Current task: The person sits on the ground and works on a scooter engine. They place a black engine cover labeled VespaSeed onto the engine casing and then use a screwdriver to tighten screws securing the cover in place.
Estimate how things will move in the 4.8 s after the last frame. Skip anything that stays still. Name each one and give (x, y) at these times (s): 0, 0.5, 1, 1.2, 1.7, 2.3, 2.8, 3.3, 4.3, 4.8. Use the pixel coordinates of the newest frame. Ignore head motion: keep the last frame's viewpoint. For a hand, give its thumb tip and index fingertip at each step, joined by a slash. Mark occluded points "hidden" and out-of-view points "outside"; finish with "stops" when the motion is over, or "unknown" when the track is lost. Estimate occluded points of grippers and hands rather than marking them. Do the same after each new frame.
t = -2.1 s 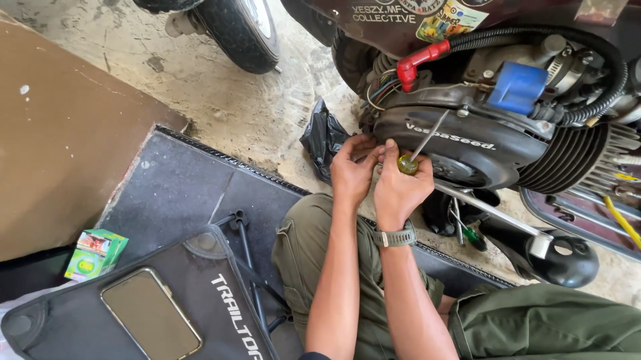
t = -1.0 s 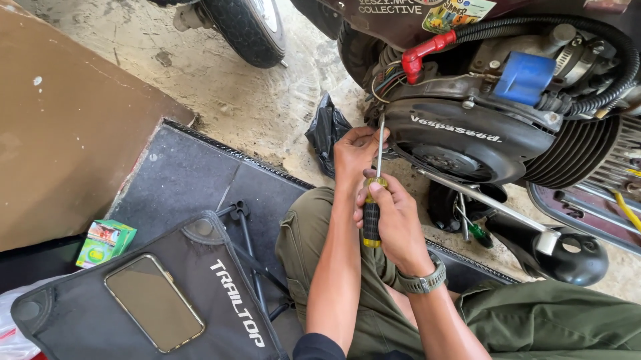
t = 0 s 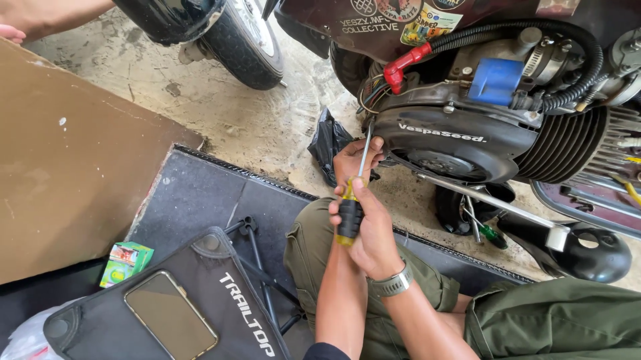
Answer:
yellow and black screwdriver: (355, 186) (361, 185) (364, 186) (364, 186) (364, 186) (366, 186) (369, 192) (366, 190) stops
left hand: (386, 139)/(377, 145) (376, 139)/(359, 150) (378, 139)/(348, 145) (379, 138)/(348, 143) (379, 138)/(345, 142) stops
right hand: (359, 182)/(343, 182) (361, 187)/(350, 193) (363, 189)/(358, 197) (364, 188)/(354, 196) (373, 186)/(350, 193) (377, 186)/(354, 190) (372, 197)/(357, 203) (367, 196)/(355, 206) (371, 200)/(362, 203) (369, 195)/(364, 199)

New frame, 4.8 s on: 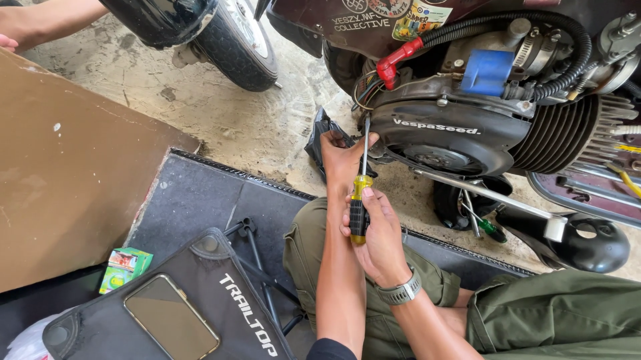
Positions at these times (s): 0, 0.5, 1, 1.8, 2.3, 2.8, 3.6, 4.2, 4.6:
right hand: (366, 190)/(361, 194) (367, 185)/(348, 188) (373, 185)/(351, 189) (373, 195)/(363, 201) (366, 189)/(360, 197) (371, 187)/(349, 192) (369, 190)/(357, 198) (368, 185)/(345, 187) (357, 197)/(359, 197)

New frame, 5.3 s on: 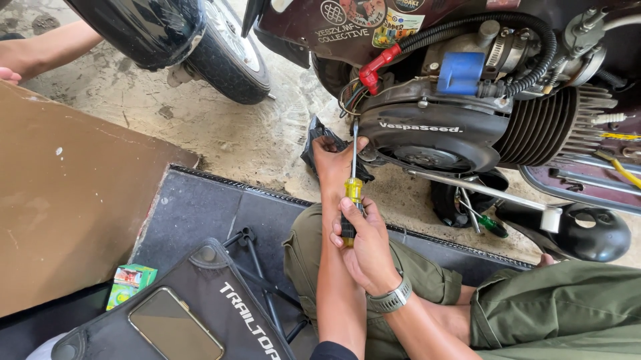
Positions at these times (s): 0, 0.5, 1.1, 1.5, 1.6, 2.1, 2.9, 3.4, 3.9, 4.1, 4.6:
left hand: (365, 138)/(332, 143) (365, 138)/(333, 142) (365, 138)/(332, 142) (366, 139)/(332, 142) (366, 138)/(332, 142) (365, 138)/(332, 141) (365, 137)/(332, 141) (365, 138)/(332, 142) (364, 138)/(331, 141) (363, 136)/(332, 141) (368, 136)/(340, 131)
right hand: (344, 200)/(351, 197) (344, 199)/(350, 196) (345, 200)/(350, 197) (346, 202)/(351, 199) (346, 200)/(351, 199) (346, 200)/(351, 198) (352, 196)/(348, 199) (358, 191)/(347, 199) (358, 193)/(352, 199) (354, 203)/(355, 201) (348, 206)/(356, 200)

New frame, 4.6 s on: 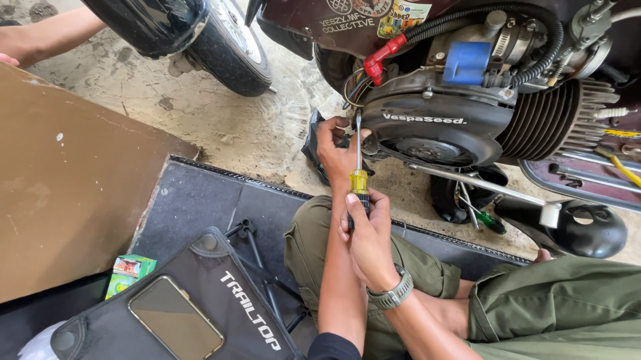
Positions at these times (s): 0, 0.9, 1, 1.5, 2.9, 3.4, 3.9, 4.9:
left hand: (370, 129)/(342, 124) (371, 127)/(353, 114) stops
right hand: (351, 197)/(358, 192) (349, 197)/(357, 191) (350, 196)/(357, 191) (356, 191)/(348, 193) (354, 192)/(349, 192) (351, 191)/(352, 192) (362, 185)/(343, 190) (358, 189)/(342, 194)

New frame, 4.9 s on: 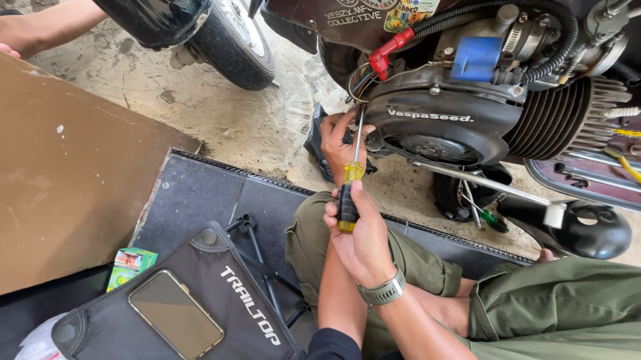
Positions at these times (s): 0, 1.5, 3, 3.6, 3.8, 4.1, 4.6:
right hand: (359, 183)/(343, 188) (358, 179)/(343, 185) (363, 177)/(347, 180) (365, 172)/(338, 174) (356, 174)/(342, 176) (355, 175)/(340, 178) (356, 168)/(333, 174)

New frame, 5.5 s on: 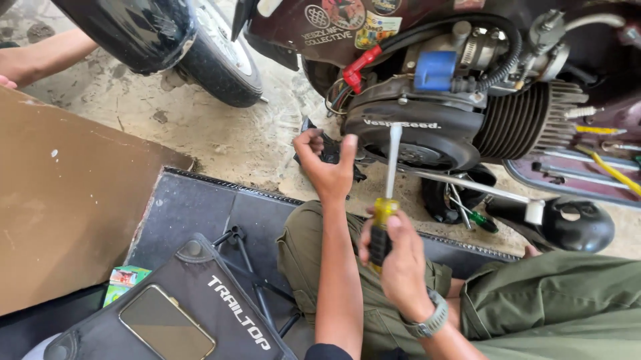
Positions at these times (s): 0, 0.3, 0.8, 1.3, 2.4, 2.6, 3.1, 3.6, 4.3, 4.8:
yellow and black screwdriver: (387, 206) (453, 207) (409, 191) (401, 185) (395, 185) stops
left hand: (347, 139)/(321, 133) (411, 121)/(353, 110) (405, 122)/(385, 120) (400, 131)/(400, 131) (395, 134)/(404, 134) (399, 130)/(403, 131) (394, 128)/(404, 125) (394, 132)/(403, 125) (398, 131)/(407, 133) (397, 130)/(407, 131)
right hand: (391, 216)/(367, 213) (453, 221)/(431, 213) (409, 207)/(392, 207) (402, 204)/(385, 207) (404, 199)/(381, 199) (411, 197)/(379, 200) (412, 199)/(374, 207) (407, 203)/(373, 208) (406, 204)/(371, 209) (408, 203)/(378, 212)

